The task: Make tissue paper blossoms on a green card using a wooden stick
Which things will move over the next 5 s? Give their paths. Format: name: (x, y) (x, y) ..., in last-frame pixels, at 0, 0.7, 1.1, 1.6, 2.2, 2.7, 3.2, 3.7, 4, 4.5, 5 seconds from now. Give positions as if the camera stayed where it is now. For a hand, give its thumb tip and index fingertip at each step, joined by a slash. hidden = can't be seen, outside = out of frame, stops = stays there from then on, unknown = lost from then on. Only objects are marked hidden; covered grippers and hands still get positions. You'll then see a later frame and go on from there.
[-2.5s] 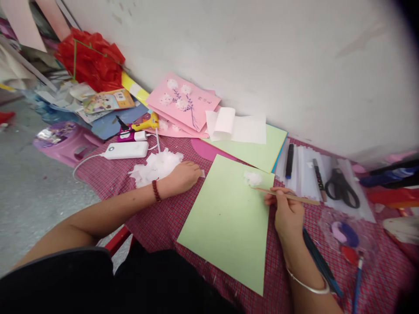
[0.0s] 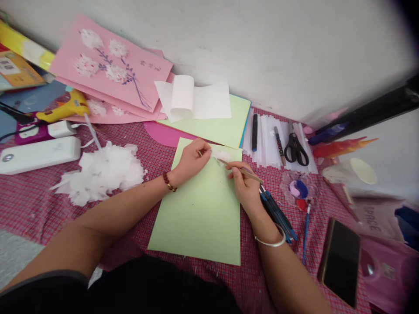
wooden stick: (241, 171) (246, 174) (251, 174) (249, 172) (246, 169) (255, 173) (252, 170) (260, 175) (245, 174) (241, 177) (252, 172)
small white tissue piece: (213, 151) (209, 150) (208, 148) (205, 147) (205, 146) (205, 147) (220, 159) (221, 160) (220, 161) (219, 160) hidden
left hand: (209, 152)/(209, 155) (207, 150)/(205, 155) (205, 152)/(205, 153) (203, 149)/(205, 153) (202, 149)/(204, 151) (200, 150)/(202, 151) (215, 158)/(213, 164) (216, 164)/(213, 169) (217, 164)/(215, 168) (207, 146)/(210, 144) (121, 142)/(117, 146)
right hand: (234, 168)/(229, 167) (238, 169)/(233, 169) (244, 169)/(238, 168) (242, 168)/(237, 167) (238, 164)/(232, 165) (248, 167)/(243, 168) (245, 166)/(239, 166) (253, 168)/(247, 169) (236, 170)/(232, 169) (234, 174)/(229, 173) (242, 168)/(239, 171)

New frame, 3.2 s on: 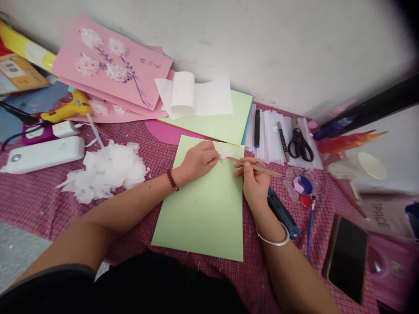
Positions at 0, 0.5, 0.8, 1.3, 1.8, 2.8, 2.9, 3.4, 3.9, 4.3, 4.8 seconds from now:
wooden stick: (254, 167) (262, 171) (248, 170) (243, 173) (255, 169) (252, 169) (256, 170) (253, 168) (252, 166) (258, 168) (250, 167)
small white tissue piece: hidden hidden hidden hidden hidden (103, 166) (139, 147) (207, 140) (212, 141) (212, 142) (205, 135)
left hand: (216, 154)/(215, 161) (217, 161)/(215, 166) (219, 161)/(217, 165) (209, 143)/(211, 141) (122, 139)/(119, 143) (111, 176)/(115, 173) (135, 160)/(137, 162) (211, 142)/(208, 144) (212, 145)/(210, 147) (212, 144)/(210, 147) (202, 135)/(205, 137)
right hand: (247, 162)/(241, 162) (256, 164)/(249, 165) (238, 167)/(234, 166) (236, 171)/(231, 170) (244, 165)/(241, 168) (248, 166)/(244, 168) (248, 165)/(243, 168) (242, 164)/(237, 166) (245, 162)/(240, 162) (252, 162)/(247, 164) (242, 163)/(238, 164)

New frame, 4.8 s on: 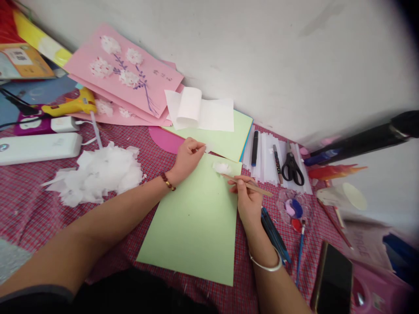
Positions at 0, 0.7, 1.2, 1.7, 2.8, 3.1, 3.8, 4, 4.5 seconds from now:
wooden stick: (247, 185) (250, 183) (251, 182) (251, 183) (254, 186) (255, 187) (247, 190) (242, 188) (235, 189)
small white tissue piece: (208, 149) (220, 169) (223, 172) (222, 171) (226, 172) (227, 170) (220, 171) hidden hidden
left hand: (204, 148)/(206, 151) (215, 175)/(210, 180) (213, 173)/(214, 176) (217, 176)/(215, 178) (222, 174)/(225, 172) (222, 171)/(222, 174) (214, 155)/(220, 151) (214, 155)/(219, 152) (215, 167)/(216, 164)
right hand: (240, 180)/(235, 180) (243, 177)/(238, 176) (242, 176)/(238, 176) (243, 176)/(238, 177) (249, 179)/(244, 179) (249, 180)/(243, 180) (238, 185)/(233, 184) (234, 185)/(229, 183) (230, 188)/(224, 186)

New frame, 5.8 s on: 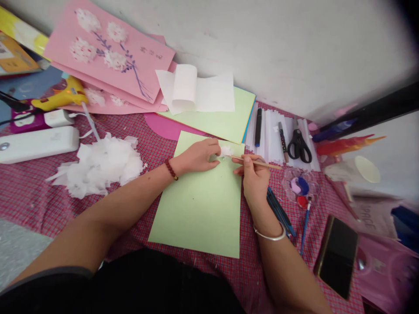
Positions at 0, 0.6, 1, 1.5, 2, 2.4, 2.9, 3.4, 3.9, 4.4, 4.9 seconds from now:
wooden stick: (255, 163) (261, 161) (262, 168) (249, 168) (245, 168) (244, 169) (246, 168) (245, 167) (246, 166) (245, 166) (253, 171)
small white tissue piece: hidden hidden hidden hidden hidden hidden hidden (127, 171) (219, 162) (225, 155) (226, 154)
left hand: (217, 161)/(217, 158) (217, 150)/(217, 154) (216, 150)/(217, 152) (210, 142)/(219, 142) (211, 98)/(221, 91) (123, 123)/(125, 128) (136, 179)/(134, 174) (123, 172)/(127, 174) (213, 168)/(214, 167) (217, 155)/(220, 157) (218, 154)/(221, 155)
right hand: (247, 156)/(243, 159) (258, 154)/(249, 162) (264, 158)/(253, 168) (241, 164)/(236, 166) (236, 165)/(232, 162) (236, 165)/(232, 163) (235, 165)/(234, 162) (235, 164)/(233, 161) (238, 163)/(234, 162) (241, 163)/(236, 162) (247, 166)/(241, 165)

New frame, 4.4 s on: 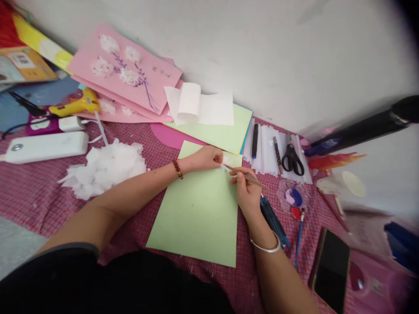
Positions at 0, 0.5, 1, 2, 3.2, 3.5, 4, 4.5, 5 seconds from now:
wooden stick: (243, 175) (250, 180) (258, 177) (250, 183) (239, 183) (235, 185) (257, 179) (259, 178) (241, 180)
small white tissue piece: (224, 165) (225, 164) (225, 159) hidden (205, 132) (203, 126) (210, 131) (224, 151) (218, 148)
left hand: (216, 164)/(219, 166) (218, 163)/(220, 164) (218, 163)/(220, 164) (202, 137)/(208, 126) (205, 126)/(200, 136) (202, 119)/(195, 132) (210, 121)/(210, 132) (223, 155)/(223, 150) (216, 146)/(216, 149)
right hand: (239, 173)/(234, 171) (244, 176)/(239, 174) (253, 172)/(248, 167) (243, 178)/(238, 177) (231, 179)/(226, 177) (228, 179)/(221, 178) (251, 174)/(244, 175) (254, 173)/(246, 173) (231, 176)/(227, 172)

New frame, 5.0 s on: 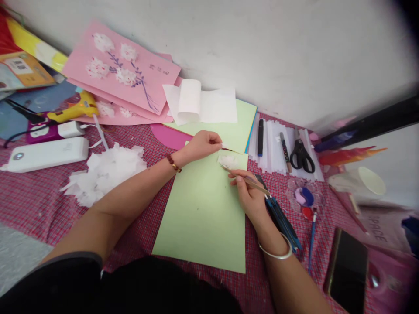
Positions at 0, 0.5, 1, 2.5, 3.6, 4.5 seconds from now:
wooden stick: (248, 181) (261, 178) (257, 172) (264, 173) (249, 177) (252, 179)
small white tissue piece: (222, 148) (229, 159) (238, 173) (243, 170) (235, 177) (219, 154)
left hand: (220, 146)/(220, 150) (227, 161)/(228, 153) (236, 178)/(240, 171) (228, 155)/(222, 156) (231, 173)/(238, 169) (219, 155)/(217, 153)
right hand: (237, 177)/(232, 173) (256, 172)/(245, 177) (241, 176)/(241, 177) (249, 173)/(250, 178) (235, 178)/(237, 188) (240, 175)/(235, 174)

